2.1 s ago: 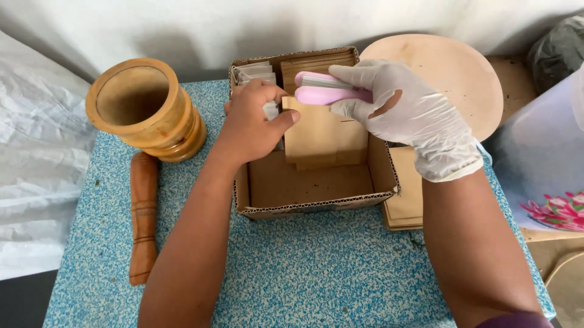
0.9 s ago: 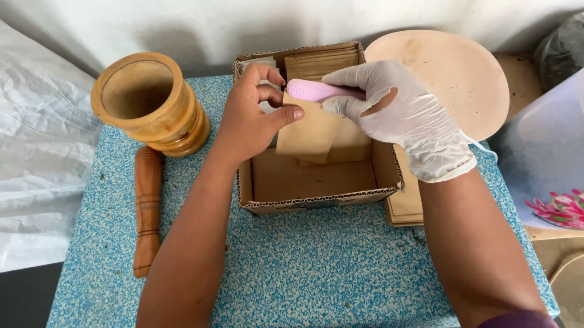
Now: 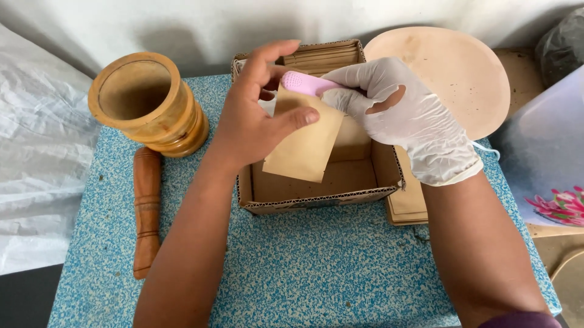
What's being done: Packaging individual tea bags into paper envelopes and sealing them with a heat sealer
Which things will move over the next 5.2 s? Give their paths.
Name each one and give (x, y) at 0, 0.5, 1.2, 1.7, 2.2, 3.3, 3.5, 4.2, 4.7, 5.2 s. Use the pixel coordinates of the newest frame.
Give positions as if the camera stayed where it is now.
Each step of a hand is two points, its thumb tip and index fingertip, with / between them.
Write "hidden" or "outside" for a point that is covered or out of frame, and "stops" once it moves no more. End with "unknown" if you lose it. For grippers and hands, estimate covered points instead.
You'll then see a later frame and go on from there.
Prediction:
pink heat sealer: (321, 87) (317, 97) (319, 91) (329, 98) (319, 98) (317, 108) (316, 107) (322, 93) stops
brown paper envelope: (303, 137) (309, 120) (305, 134) (315, 121) (307, 122) (304, 131) (301, 136) (306, 128) (308, 112) (309, 130)
left hand: (318, 114)/(295, 48) (319, 116)/(313, 83) (317, 113)/(324, 67) (313, 108)/(321, 79) (316, 111)/(319, 80) (312, 129)/(312, 85) (307, 130)/(312, 86) (315, 117)/(308, 68) (316, 109)/(306, 78) (317, 114)/(299, 95)
right hand: (327, 93)/(314, 101) (317, 102)/(307, 105) (322, 93)/(308, 89) (333, 66)/(363, 121) (336, 64)/(356, 112) (327, 72)/(366, 119) (327, 72)/(367, 115) (343, 58)/(368, 98) (347, 59)/(373, 104) (343, 61)/(372, 105)

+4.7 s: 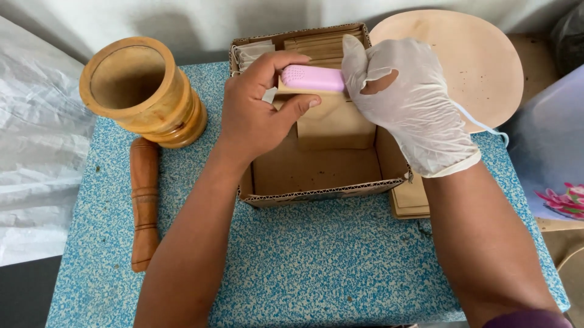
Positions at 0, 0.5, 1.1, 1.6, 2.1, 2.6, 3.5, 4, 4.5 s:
pink heat sealer: (327, 79) (325, 78) (313, 86) (313, 86) (320, 80) (322, 76) (307, 92) (316, 86) (328, 83)
brown paper envelope: (308, 100) (309, 119) (303, 123) (301, 128) (302, 114) (306, 114) (298, 108) (303, 106) (314, 110)
left hand: (316, 97)/(306, 63) (317, 102)/(299, 82) (301, 82)/(288, 102) (288, 78)/(282, 104) (311, 99)/(302, 87) (318, 102)/(306, 72) (324, 107)/(287, 71) (323, 104)/(294, 69) (311, 103)/(302, 71)
right hand: (350, 43)/(377, 92) (345, 45)/(375, 93) (329, 50)/(358, 90) (331, 47)/(359, 90) (338, 44)/(368, 92) (340, 36)/(367, 84) (318, 55)/(350, 104) (325, 47)/(360, 88) (340, 43)/(377, 89)

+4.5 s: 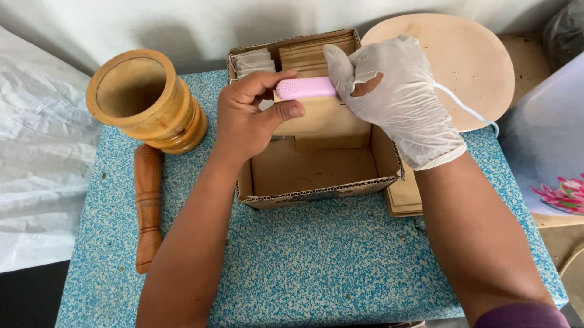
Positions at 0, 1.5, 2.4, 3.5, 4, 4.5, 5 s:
pink heat sealer: (320, 87) (318, 88) (320, 93) (320, 89) (319, 88) (324, 83) (338, 54)
brown paper envelope: (308, 113) (302, 107) (309, 131) (312, 124) (308, 123) (318, 126) (318, 126)
left hand: (304, 107)/(295, 76) (307, 106)/(294, 74) (314, 121)/(294, 70) (312, 127)/(295, 72) (309, 125)/(293, 73) (310, 127)/(295, 76) (314, 114)/(291, 66)
right hand: (331, 49)/(369, 92) (325, 50)/(364, 93) (332, 57)/(369, 97) (333, 55)/(362, 93) (332, 54)/(362, 90) (339, 50)/(371, 86) (374, 26)/(388, 56)

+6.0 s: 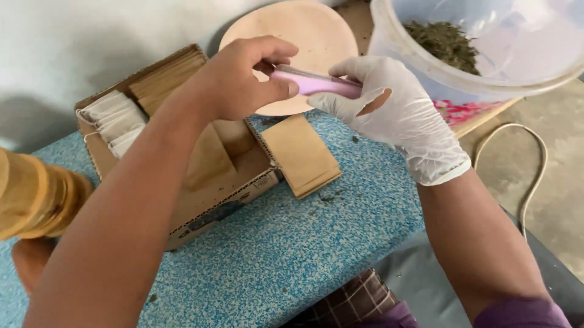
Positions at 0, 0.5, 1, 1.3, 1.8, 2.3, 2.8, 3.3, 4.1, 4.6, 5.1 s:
pink heat sealer: (319, 84) (360, 116) (376, 130) (377, 130) (357, 132) (336, 134) stops
brown paper envelope: (206, 159) (206, 159) (206, 159) (206, 159) (206, 159) (206, 159) (206, 159) (172, 128) (193, 149) (204, 152) (200, 151)
left hand: (294, 89)/(294, 52) (331, 119)/(340, 93) (348, 140)/(359, 115) (348, 140)/(362, 113) (312, 122)/(325, 100) (160, 158)/(137, 115) (172, 159)/(140, 116) (148, 148)/(141, 125) (167, 149)/(154, 132) (181, 159)/(165, 152) (172, 154)/(161, 154)
right hand: (314, 99)/(328, 84) (354, 135)/(367, 108) (361, 145)/(384, 139) (361, 140)/(382, 133) (332, 125)/(341, 107) (200, 148)/(181, 110) (184, 140)/(160, 107) (167, 120)/(155, 90) (205, 132)/(190, 117) (222, 123)/(217, 124) (225, 118)/(222, 122)

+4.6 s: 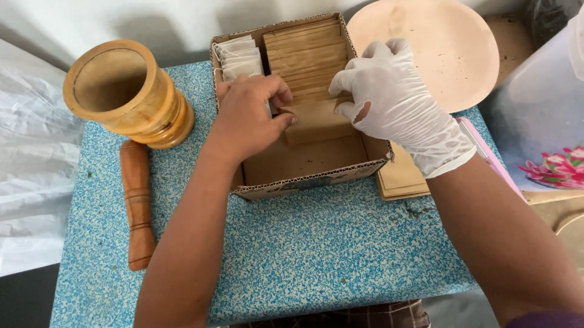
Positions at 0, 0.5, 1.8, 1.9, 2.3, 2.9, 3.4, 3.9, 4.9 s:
white tea bag: (256, 106) (256, 106) (256, 106) (256, 106) (256, 106) (256, 106) (256, 106) (252, 98) (243, 88)
left hand: (296, 121)/(287, 108) (290, 113)/(283, 109) (286, 110)/(281, 87) (287, 110)/(283, 83) (290, 108)/(282, 84) (227, 99)/(243, 92) (236, 91)/(234, 93) (229, 88)/(234, 92) (230, 84)/(227, 74)
right hand: (345, 100)/(338, 98) (348, 96)/(342, 98) (344, 102)/(338, 87) (340, 106)/(337, 86) (324, 112)/(327, 78) (299, 98)/(285, 75) (278, 104)/(280, 81) (267, 91)/(262, 75) (255, 81)/(249, 77)

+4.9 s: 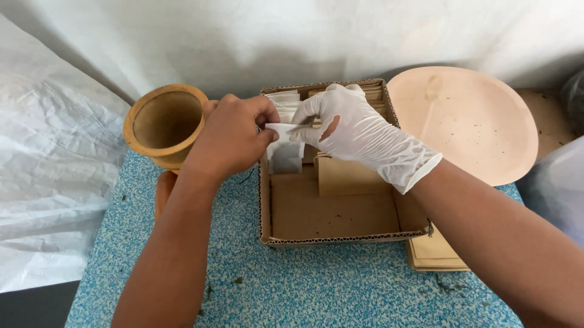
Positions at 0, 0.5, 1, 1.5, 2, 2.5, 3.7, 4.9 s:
pink heat sealer: (529, 245) (529, 245) (529, 245) hidden hidden hidden (529, 238) (554, 226)
white tea bag: (286, 141) (290, 140) (367, 165) (360, 182) (358, 181) (362, 178) stops
left hand: (274, 136)/(272, 128) (277, 140)/(276, 126) (358, 166)/(351, 145) (351, 168)/(343, 170) (347, 167)/(342, 171) (357, 172)/(350, 163) (507, 260)/(516, 213) (505, 215)/(528, 194)
right hand: (298, 135)/(292, 132) (307, 130)/(305, 126) (381, 153)/(383, 157) (369, 174)/(368, 170) (363, 173)/(365, 166) (372, 169)/(375, 150) (499, 248)/(516, 223) (531, 228)/(530, 204)

